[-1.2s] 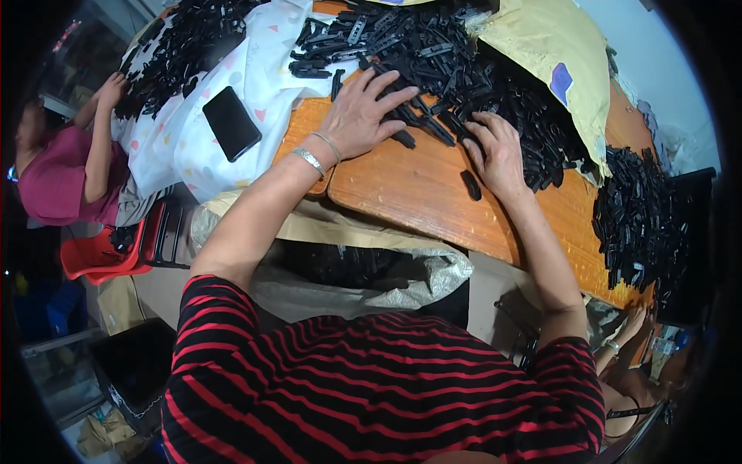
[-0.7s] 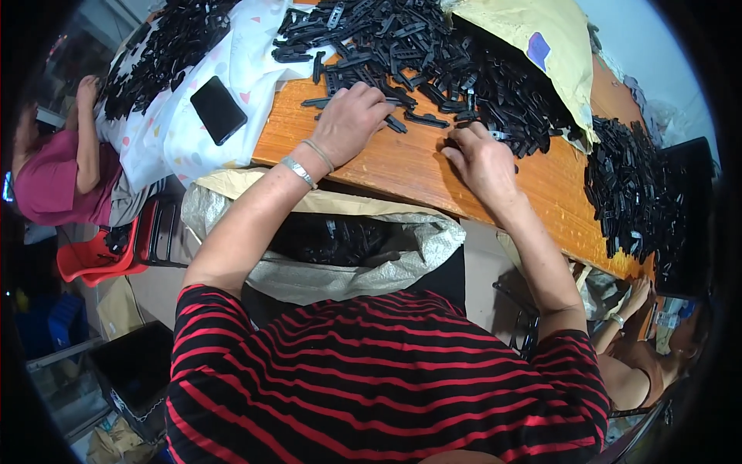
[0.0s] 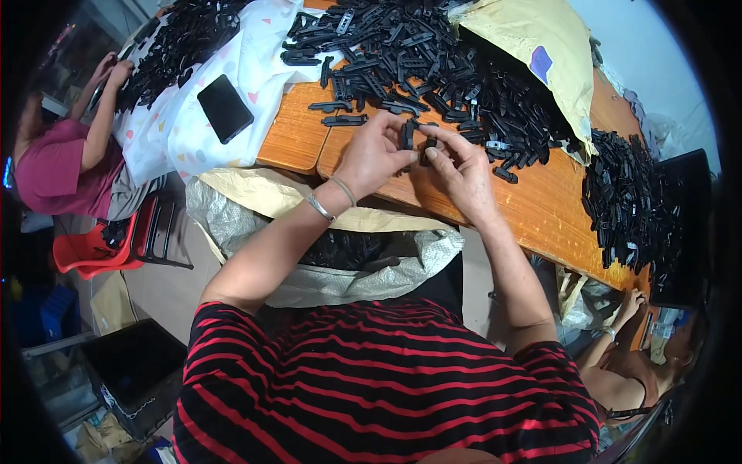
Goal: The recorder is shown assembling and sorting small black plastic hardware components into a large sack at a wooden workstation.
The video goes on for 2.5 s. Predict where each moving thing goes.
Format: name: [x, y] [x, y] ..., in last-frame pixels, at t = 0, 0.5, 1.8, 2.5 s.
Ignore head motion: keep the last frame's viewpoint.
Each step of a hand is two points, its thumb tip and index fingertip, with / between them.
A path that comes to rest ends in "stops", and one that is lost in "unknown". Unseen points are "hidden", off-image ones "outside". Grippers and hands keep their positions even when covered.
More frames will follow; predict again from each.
long black plastic clip piece: [406, 137] [415, 155] [391, 137] [382, 164]
small black plastic clip piece: [427, 151] [426, 153] [406, 143] [392, 170]
left hand: [411, 154]/[405, 130] [415, 154]/[412, 145] [396, 148]/[396, 122] [396, 180]/[393, 155]
right hand: [430, 151]/[423, 130] [424, 147]/[422, 127] [408, 158]/[412, 140] [382, 183]/[399, 155]

